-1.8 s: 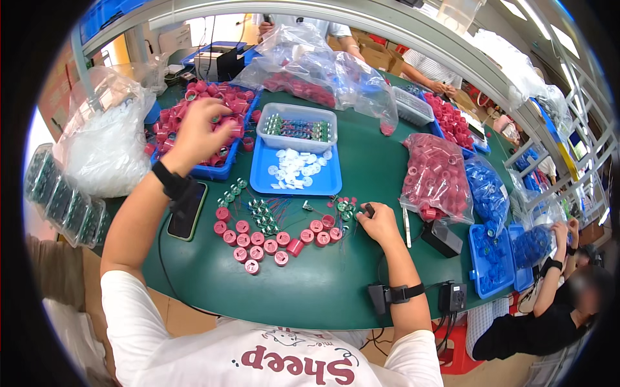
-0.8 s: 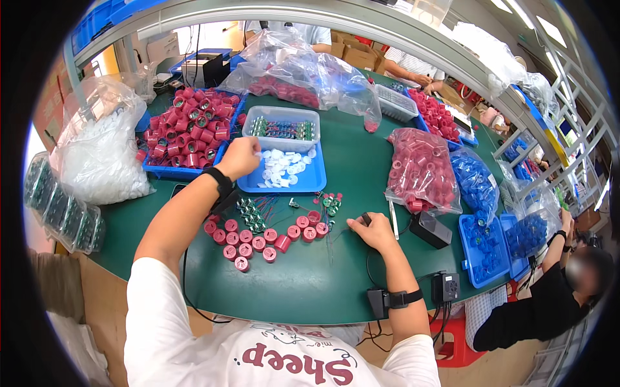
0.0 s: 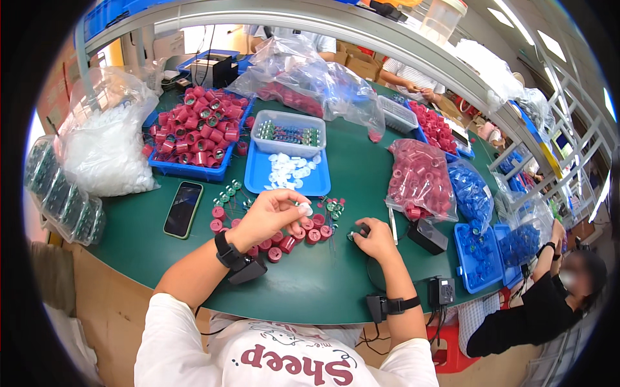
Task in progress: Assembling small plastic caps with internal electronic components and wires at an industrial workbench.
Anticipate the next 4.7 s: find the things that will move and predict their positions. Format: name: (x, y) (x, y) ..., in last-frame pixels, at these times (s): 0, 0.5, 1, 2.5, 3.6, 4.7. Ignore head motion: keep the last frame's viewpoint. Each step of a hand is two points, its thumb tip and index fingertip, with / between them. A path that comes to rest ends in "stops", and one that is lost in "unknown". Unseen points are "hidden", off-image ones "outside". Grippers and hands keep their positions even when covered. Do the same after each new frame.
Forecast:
black pen-shaped pressing tool: (363, 229) (366, 230) (356, 247) (346, 267) (347, 266) (358, 273)
white plastic disc: (305, 209) (313, 214) (326, 225) (339, 250) (336, 251) (337, 260)
small round green circuit board with wires: (351, 235) (354, 229) (335, 230) (341, 253) (337, 253) (340, 262)
left hand: (304, 210)/(308, 206) (310, 213)/(313, 205) (325, 226)/(330, 221) (331, 256)/(339, 245) (324, 252)/(329, 248) (324, 262)/(327, 258)
right hand: (358, 235)/(360, 225) (358, 233)/(356, 227) (337, 232)/(339, 233) (353, 247)/(344, 246) (346, 257)/(341, 254) (341, 267)/(341, 265)

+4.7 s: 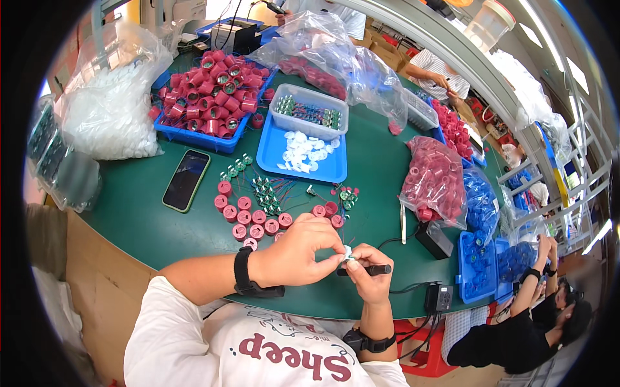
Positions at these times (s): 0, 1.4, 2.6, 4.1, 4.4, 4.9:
black pen-shaped pressing tool: (366, 270) (375, 272) (383, 264) (341, 272) (337, 266) (376, 268)
pink plastic cap: hidden (350, 248) (366, 262) (322, 268) (322, 267) (298, 227)
left hand: (334, 255)/(338, 251) (341, 260)/(354, 238) (353, 270)/(368, 248) (325, 278)/(326, 264) (325, 277)/(325, 262) (322, 274)/(323, 265)
right hand: (350, 261)/(350, 259) (363, 257)/(359, 251) (382, 260)/(366, 255) (356, 261)/(344, 279) (350, 254)/(341, 274) (326, 269)/(330, 276)

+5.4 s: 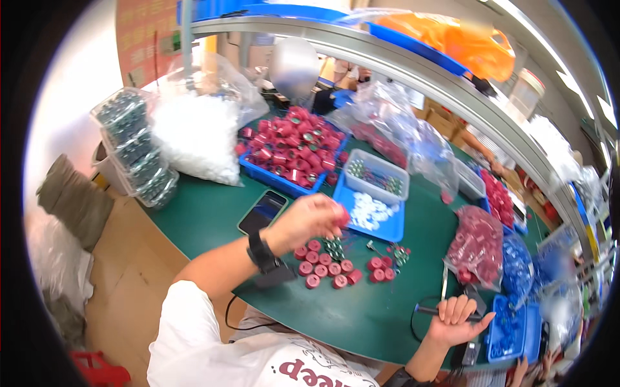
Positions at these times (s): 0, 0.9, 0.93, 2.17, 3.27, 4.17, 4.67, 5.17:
black pen-shaped pressing tool: (448, 313) (418, 273) (418, 271) (418, 272) (413, 300) (411, 298) (405, 302) (412, 297)
pink plastic cap: (340, 217) (284, 126) (286, 127) hidden hidden hidden hidden hidden
white plastic disc: hidden hidden hidden (360, 202) (391, 273) (390, 273) (396, 280) (398, 272)
small round green circuit board with wires: hidden (394, 270) (394, 270) (404, 252) (403, 278) (394, 279) (399, 282) (401, 275)
left hand: (335, 211)/(339, 215) (284, 129)/(283, 119) (290, 131)/(289, 120) (359, 205)/(357, 202) (389, 273)/(394, 268) (390, 278)/(393, 269) (388, 285)/(400, 275) (393, 275)/(401, 270)
right hand: (495, 310)/(463, 320) (410, 271)/(412, 265) (408, 269)/(409, 263) (408, 254)/(409, 251) (407, 284)/(411, 276) (400, 280)/(400, 277) (404, 282)/(407, 281) (403, 278)/(407, 273)

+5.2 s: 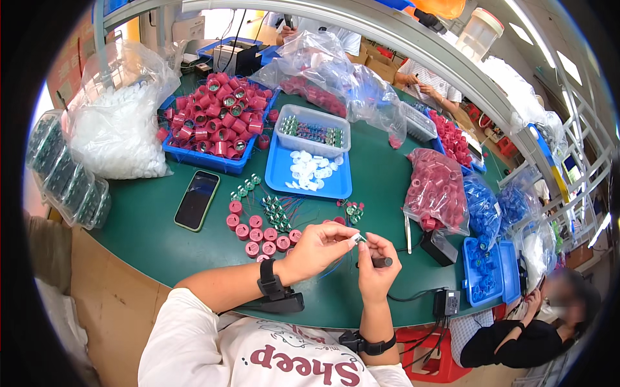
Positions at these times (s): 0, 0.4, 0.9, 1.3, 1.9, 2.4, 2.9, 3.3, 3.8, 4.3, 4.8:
black pen-shaped pressing tool: (377, 262) (371, 268) (365, 273) (365, 275) (396, 278) (392, 283) (384, 278) (377, 279) (377, 280) (376, 280) (385, 268)
white plastic disc: (356, 237) (358, 240) (357, 255) (362, 259) (401, 259) (391, 264) (374, 254) (371, 255) hidden hidden hidden
small round green circuit board with wires: (359, 240) (362, 243) (359, 257) (364, 260) (401, 260) (391, 265) (375, 256) (373, 257) hidden hidden hidden
pink plastic cap: (326, 225) (326, 225) (326, 225) (326, 225) (326, 225) (320, 226) (363, 240) (361, 253) (360, 257) (364, 266) (372, 266)
left hand: (351, 242)/(359, 234) (353, 248)/(361, 239) (353, 261)/(365, 245) (353, 267)/(365, 249) (308, 229)/(308, 217) (312, 231)/(322, 217) (353, 249)/(361, 228) (355, 263)/(369, 241) (354, 269)/(365, 246) (365, 278)/(372, 255) (364, 275)/(366, 262)
right hand: (363, 243)/(366, 237) (361, 246)/(365, 246) (371, 253)/(363, 250) (370, 260)/(364, 259) (410, 266)/(406, 261) (403, 270)/(398, 266) (386, 262)/(382, 260) (380, 262)/(375, 261) (376, 263)/(371, 261) (381, 266)/(372, 265) (385, 265)/(373, 270)

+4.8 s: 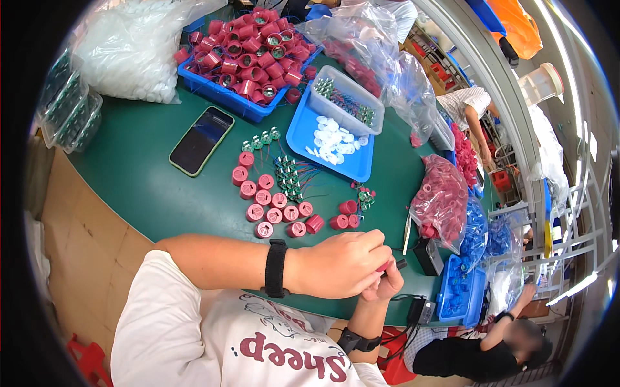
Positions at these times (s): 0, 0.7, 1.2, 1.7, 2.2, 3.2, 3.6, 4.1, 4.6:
black pen-shaped pressing tool: (392, 268) (397, 288) (379, 285) (361, 269) (355, 275) (397, 268) (393, 236) (379, 224) (402, 259)
pink plastic cap: (386, 264) (375, 267) (338, 266) (336, 265) (335, 267) (251, 15) hidden hidden hidden
small round green circuit board with wires: hidden hidden hidden hidden hidden hidden (361, 217) (373, 218) (394, 237)
left hand: (379, 273)/(386, 260) (367, 276)/(383, 258) (333, 272)/(337, 259) (334, 275)/(337, 260) (335, 275)/(338, 264) (253, 24)/(246, 11) (236, 15)/outside (318, 121)/(320, 112) (315, 127)/(317, 122)
right hand: (393, 265)/(381, 267) (379, 272)/(372, 269) (419, 276)/(387, 291) (378, 261)/(357, 275) (372, 275)/(356, 282) (441, 266)/(409, 272) (378, 228)/(381, 225) (375, 222)/(377, 220) (392, 240)/(392, 237)

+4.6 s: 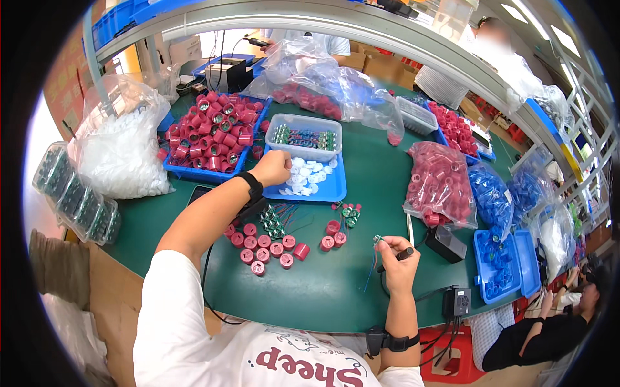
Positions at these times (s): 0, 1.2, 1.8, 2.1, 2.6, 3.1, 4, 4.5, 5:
black pen-shaped pressing tool: (398, 257) (364, 266) (362, 271) (358, 263) (360, 274) (373, 272) (366, 277) (358, 278) (359, 284)
white plastic disc: hidden (330, 238) (329, 245) (322, 234) (335, 245) (339, 247) (349, 250) (356, 259) (364, 267)
small round green circuit board with wires: (377, 239) (352, 246) (349, 252) (333, 241) (350, 255) (348, 253) (348, 254) (364, 255) (379, 256)
left hand: (285, 171)/(287, 166) (331, 241)/(336, 233) (328, 249)/(333, 237) (321, 239)/(326, 227) (332, 250)/(341, 237) (334, 252)/(344, 239) (339, 262)/(354, 245) (340, 269)/(350, 261) (336, 281)/(356, 267)
right hand: (381, 242)/(381, 240) (360, 248)/(355, 245) (356, 255)/(353, 251) (342, 247)/(340, 245) (357, 256)/(353, 253) (356, 256)/(355, 256) (356, 256)/(361, 258) (372, 257)/(357, 251) (372, 268)/(362, 264)

